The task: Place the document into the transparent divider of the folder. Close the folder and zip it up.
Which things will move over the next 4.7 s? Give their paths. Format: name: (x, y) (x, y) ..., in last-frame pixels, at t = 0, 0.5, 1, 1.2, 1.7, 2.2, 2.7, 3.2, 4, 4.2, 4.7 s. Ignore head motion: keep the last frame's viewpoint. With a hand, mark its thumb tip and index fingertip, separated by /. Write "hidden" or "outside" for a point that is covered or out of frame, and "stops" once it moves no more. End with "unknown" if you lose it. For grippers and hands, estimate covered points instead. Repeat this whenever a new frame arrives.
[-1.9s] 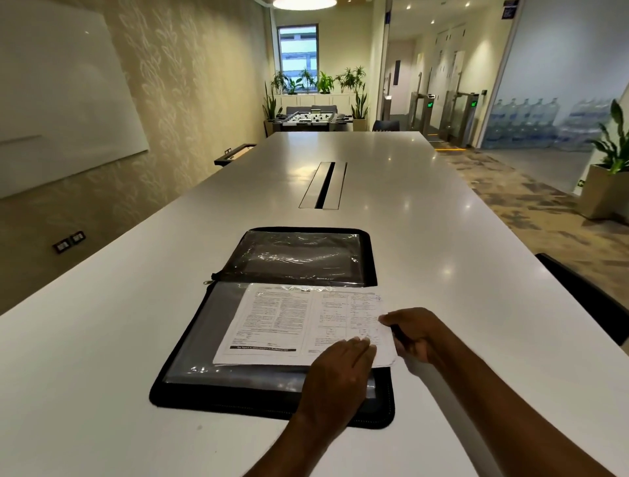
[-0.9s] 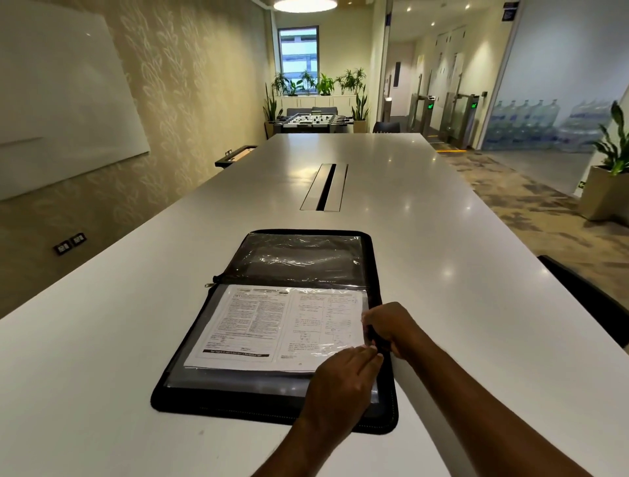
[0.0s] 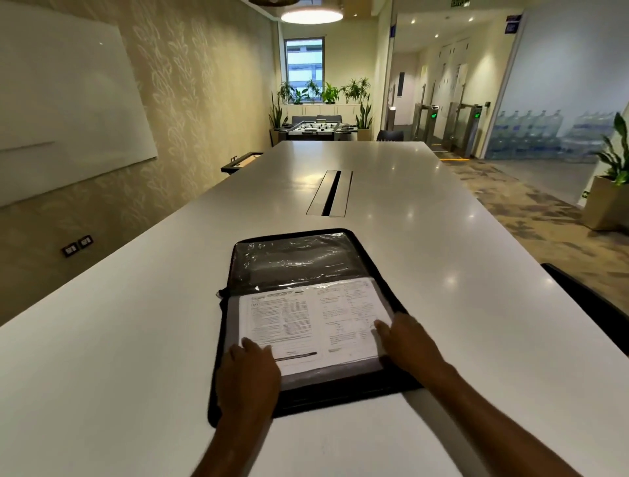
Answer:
printed white paper document: (314, 323) (338, 317) (366, 315) (371, 310) (366, 302) (371, 294) (376, 296) (397, 311) (397, 311) (397, 311) hidden
maroon and black zip folder: (305, 307) (318, 306) (322, 306) (318, 302) (319, 303) (320, 306) (321, 304) (321, 305) (351, 299) (380, 287) (396, 301)
left hand: (256, 345)/(247, 344) (319, 370)/(292, 349) (397, 421)/(347, 404) (409, 409)/(375, 398) (416, 406)/(396, 377) (377, 354)/(347, 336) (359, 351)/(335, 328) (285, 342)/(287, 361) (322, 332)/(316, 325) (340, 341)/(345, 328) (354, 349)/(365, 350)
right hand: (376, 320)/(392, 320) (381, 332)/(416, 312) (382, 345)/(435, 321) (392, 325)/(434, 305) (389, 327)/(426, 308) (392, 329)/(420, 306) (390, 344)/(412, 310) (390, 343)/(414, 307) (398, 340)/(417, 308) (422, 328)/(432, 309) (457, 322)/(446, 325)

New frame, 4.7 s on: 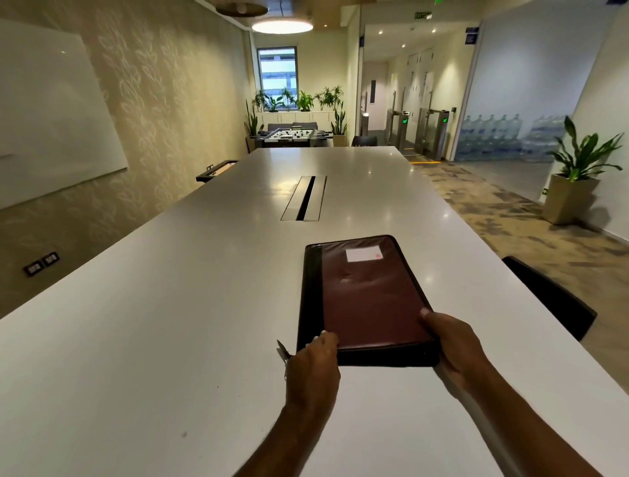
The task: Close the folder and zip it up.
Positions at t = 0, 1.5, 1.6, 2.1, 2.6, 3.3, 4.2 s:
left hand: (324, 346)/(335, 346) (282, 354)/(293, 342) (284, 354)/(295, 344) (269, 353)/(284, 345) (339, 345)/(342, 322) (411, 349)/(411, 329) (413, 362)/(413, 348)
right hand: (420, 313)/(411, 317) (288, 365)/(296, 362) (292, 363)/(295, 363) (374, 362)/(376, 381) (440, 362)/(438, 378) (446, 360)/(449, 372) (423, 280)/(425, 292)

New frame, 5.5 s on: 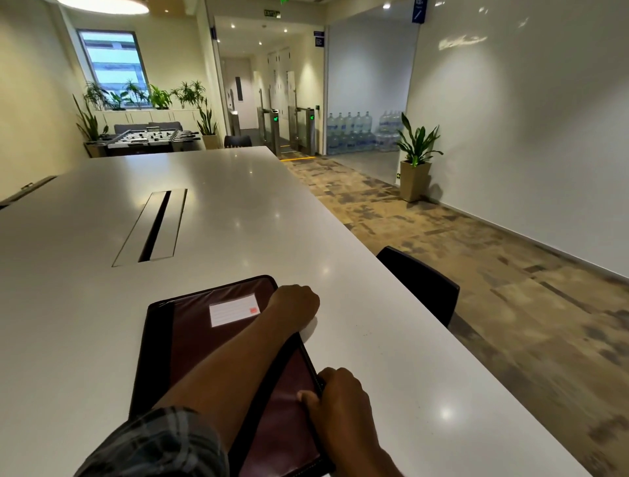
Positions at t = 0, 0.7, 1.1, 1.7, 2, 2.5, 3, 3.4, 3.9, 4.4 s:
maroon and black zip folder: (231, 369) (240, 361) (236, 358) (235, 359) (232, 357) (238, 360) (232, 366) (228, 383) (189, 398) (39, 415)
left hand: (296, 303)/(297, 307) (283, 282)/(278, 283) (272, 273)/(268, 273) (242, 271)/(240, 274) (249, 277)/(239, 276) (201, 286)/(196, 283) (160, 299)/(145, 315) (150, 413)/(131, 453) (91, 440)/(90, 463) outside
right hand: (298, 384)/(312, 385) (266, 308)/(282, 303) (271, 318)/(278, 313) (266, 319)/(279, 308) (266, 319)/(282, 310) (268, 320)/(284, 314) (271, 329)/(293, 334) (299, 381)/(315, 394) (276, 392)/(290, 403) (144, 398)/(162, 405)

